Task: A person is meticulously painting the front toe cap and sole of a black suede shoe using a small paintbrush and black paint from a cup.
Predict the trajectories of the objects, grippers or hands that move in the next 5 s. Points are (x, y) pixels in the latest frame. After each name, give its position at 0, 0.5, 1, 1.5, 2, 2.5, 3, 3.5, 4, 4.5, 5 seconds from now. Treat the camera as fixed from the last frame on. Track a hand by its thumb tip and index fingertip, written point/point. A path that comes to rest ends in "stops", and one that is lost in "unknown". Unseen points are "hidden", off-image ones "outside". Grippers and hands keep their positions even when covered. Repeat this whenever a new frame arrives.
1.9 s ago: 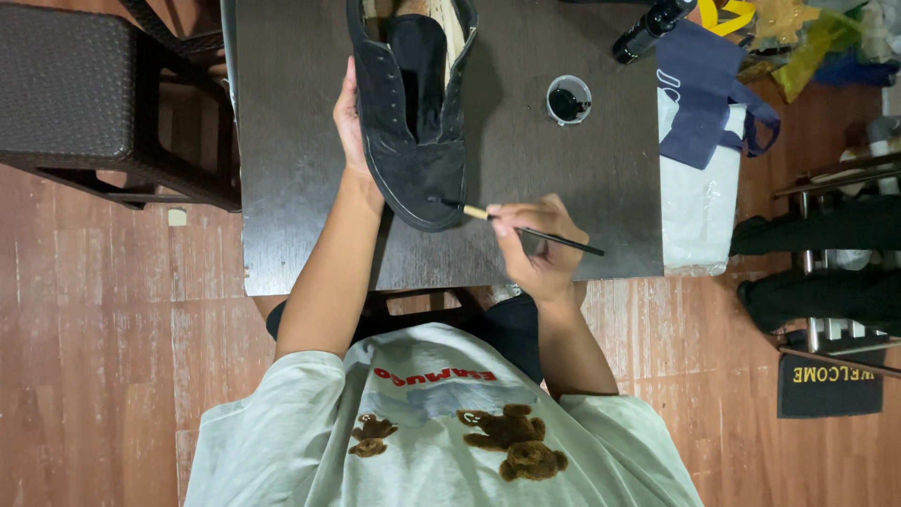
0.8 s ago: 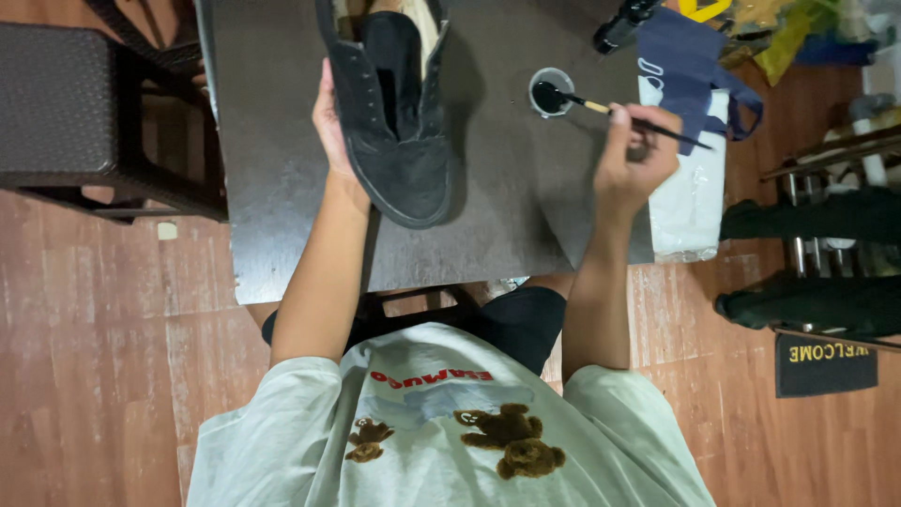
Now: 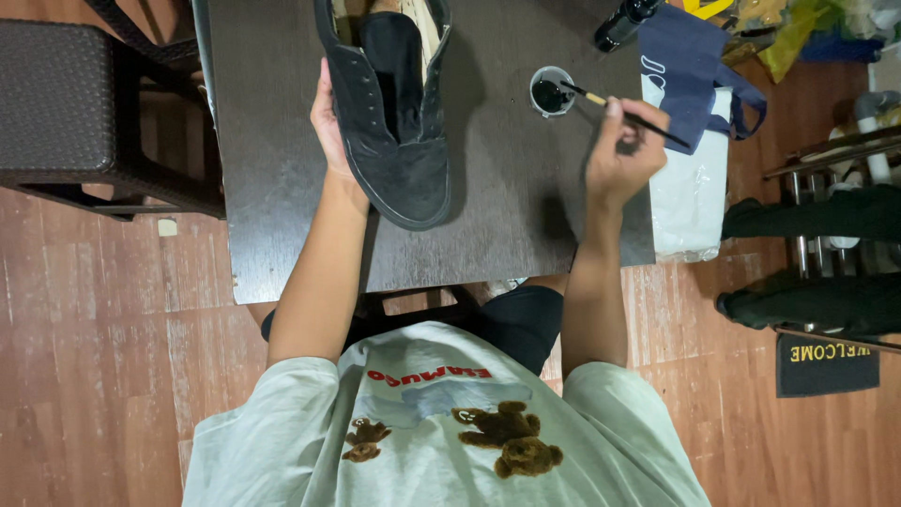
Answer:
small black paintbrush: (625, 114) (526, 206) (522, 207) (514, 210) (524, 202) (525, 199) (521, 202) (527, 201) (538, 198) (533, 199) (532, 205)
right hand: (614, 105)/(618, 104) (513, 203)/(526, 204) (503, 202)/(515, 202) (497, 205)/(509, 207) (499, 192)/(511, 191) (504, 188)/(515, 190) (502, 188)/(512, 196) (504, 191)/(516, 194) (519, 191)/(529, 191) (512, 192)/(526, 189) (508, 195)/(519, 196)

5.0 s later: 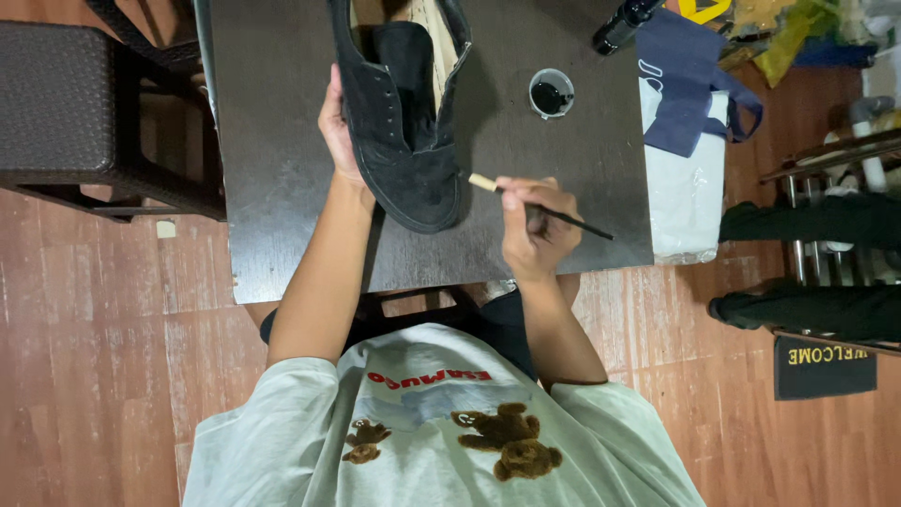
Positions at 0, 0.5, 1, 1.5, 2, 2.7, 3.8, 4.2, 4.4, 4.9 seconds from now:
small black paintbrush: (532, 203) (560, 175) (599, 111) (601, 114) (614, 161) (526, 230) (523, 229) (531, 222) (519, 231) (517, 230)
right hand: (509, 193)/(520, 194) (553, 174)/(562, 174) (589, 104)/(588, 106) (590, 106)/(591, 109) (605, 148)/(605, 156) (507, 227)/(517, 228) (497, 225)/(508, 225) (503, 217)/(514, 218) (493, 226)/(500, 225) (494, 227)/(500, 226)

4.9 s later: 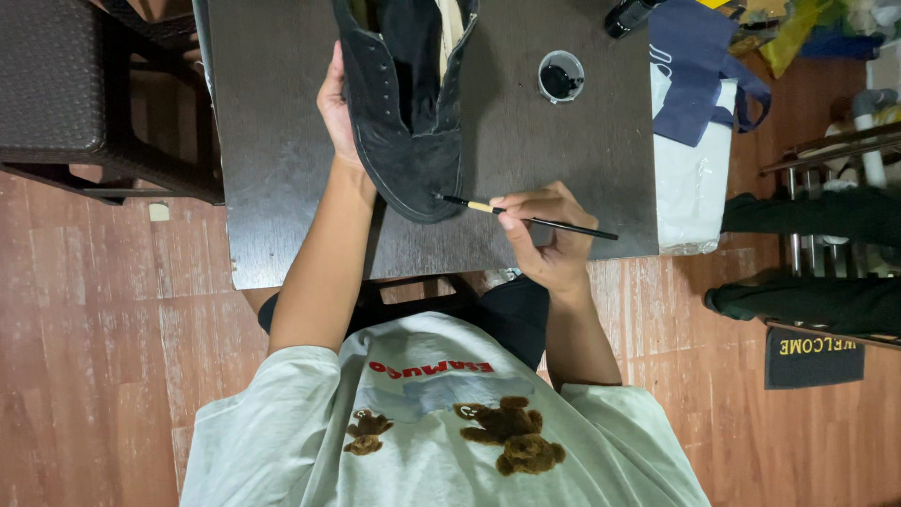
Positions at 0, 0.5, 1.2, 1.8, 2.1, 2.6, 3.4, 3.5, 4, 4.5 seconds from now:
black suede shoe: (407, 97) (403, 96) (402, 87) (379, 63) (380, 59) (387, 69) (392, 88) stops
small black paintbrush: (527, 217) (537, 215) (664, 120) (646, 103) (634, 99) (617, 95) (561, 200) (547, 199) (544, 200) (552, 211)
left hand: (344, 46)/(365, 47) (342, 45)/(362, 52) (336, 46)/(370, 41) (311, 47)/(348, 28) (313, 48)/(353, 24) (317, 51)/(354, 29) (314, 50)/(357, 24) (315, 50)/(354, 15) (314, 51)/(353, 20) (315, 48)/(358, 25)
right hand: (502, 214)/(509, 213) (510, 210)/(521, 211) (654, 115)/(672, 115) (639, 101)/(649, 100) (627, 93)/(634, 93) (604, 87)/(607, 92) (553, 196)/(564, 199) (535, 196)/(551, 198) (530, 200)/(545, 201) (529, 206)/(547, 209)

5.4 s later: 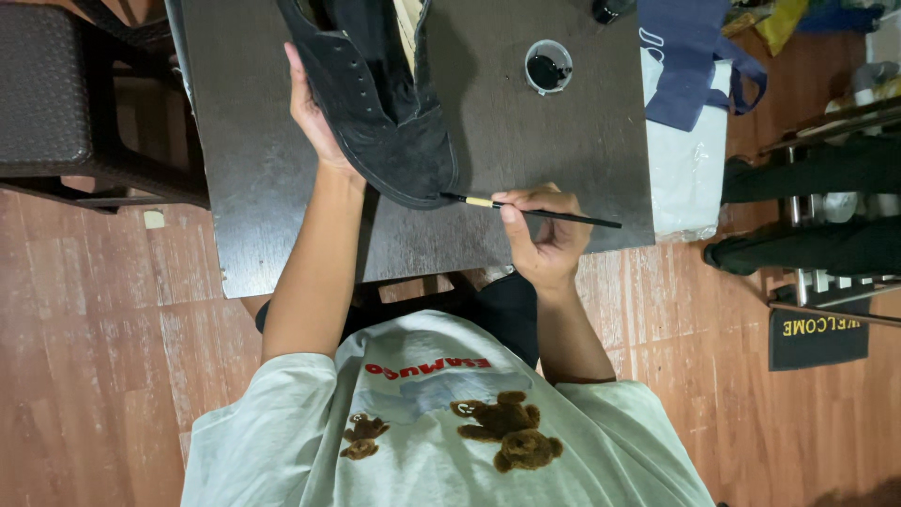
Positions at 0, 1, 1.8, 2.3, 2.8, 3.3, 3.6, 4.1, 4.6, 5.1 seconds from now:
black suede shoe: (373, 89) (369, 89) (379, 97) (382, 98) (379, 102) (380, 101) (385, 102) (376, 94) (363, 106) (361, 120)
small black paintbrush: (529, 210) (529, 215) (538, 201) (547, 206) (541, 199) (523, 211) (596, 162) (617, 77) (607, 85) (585, 194)
left hand: (291, 51)/(333, 20) (289, 49)/(332, 15) (302, 48)/(342, 18) (308, 51)/(333, 54) (305, 49)/(342, 24) (320, 45)/(369, 27) (328, 40)/(377, 27) (318, 53)/(397, 34) (323, 85)/(417, 51) (369, 64)/(424, 66)
right hand: (504, 207)/(518, 205) (502, 212)/(517, 211) (516, 199)/(526, 193) (521, 203)/(534, 201) (517, 197)/(528, 193) (502, 210)/(514, 208) (592, 163)/(603, 157) (604, 74)/(610, 71) (592, 80)/(596, 80) (591, 182)/(601, 191)

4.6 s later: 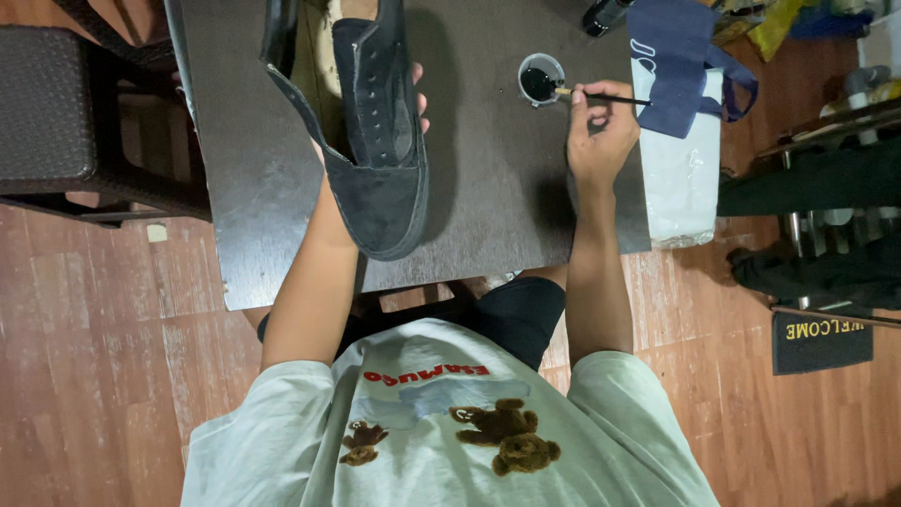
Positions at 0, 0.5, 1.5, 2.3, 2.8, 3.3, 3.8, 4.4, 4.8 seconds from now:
small black paintbrush: (595, 96) (576, 202) (527, 207) (513, 234) (512, 254) (509, 248) (514, 254) (508, 260) (502, 247)
left hand: (319, 101)/(410, 66) (364, 80)/(417, 80) (357, 81)/(415, 82) (350, 85)/(406, 74) (338, 78)/(403, 71) (341, 73)/(405, 73) (349, 76)/(405, 71) (339, 75)/(404, 72) (353, 76)/(406, 72)
right hand: (581, 91)/(585, 91) (581, 190)/(591, 199) (521, 208)/(538, 208) (493, 233)/(509, 235) (492, 251)/(500, 265) (489, 241)/(499, 255) (497, 249)/(503, 263) (484, 252)/(491, 264) (487, 245)/(494, 253)

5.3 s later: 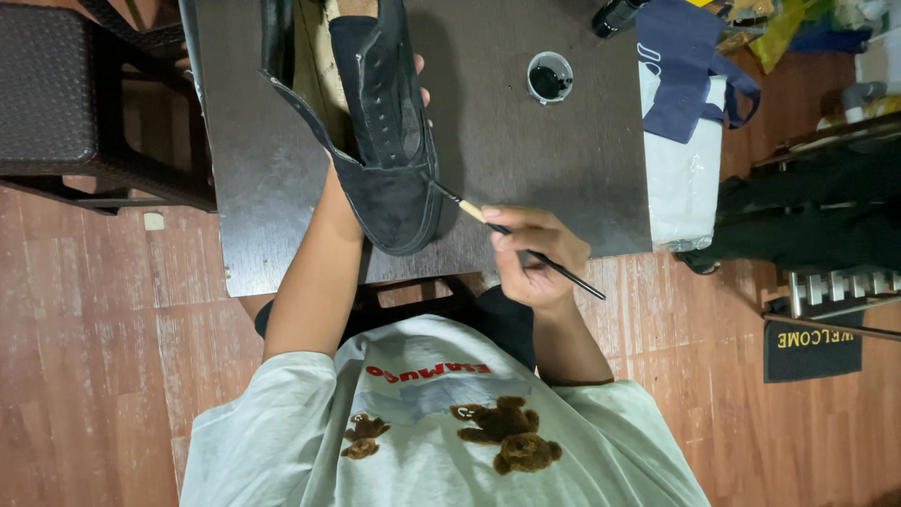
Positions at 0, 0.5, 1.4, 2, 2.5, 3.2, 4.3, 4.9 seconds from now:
black suede shoe: (365, 118) (364, 118) (364, 114) (366, 115) (366, 112) (364, 106) (391, 128) (390, 127)
small black paintbrush: (514, 237) (515, 233) (528, 242) (529, 244) (606, 173) (605, 106) (541, 235) (528, 243)
left hand: (366, 60)/(417, 64) (364, 65)/(419, 63) (361, 63)/(422, 60) (352, 72)/(423, 59) (341, 86)/(420, 62) (332, 95)/(424, 59) (326, 99)/(391, 56) (293, 159)/(332, 124)
right hand: (497, 234)/(503, 244) (498, 229)/(505, 239) (506, 236)/(510, 246) (505, 239)/(513, 248) (610, 175)/(621, 190) (592, 96)/(595, 98) (519, 232)/(536, 233) (503, 244)/(519, 243)

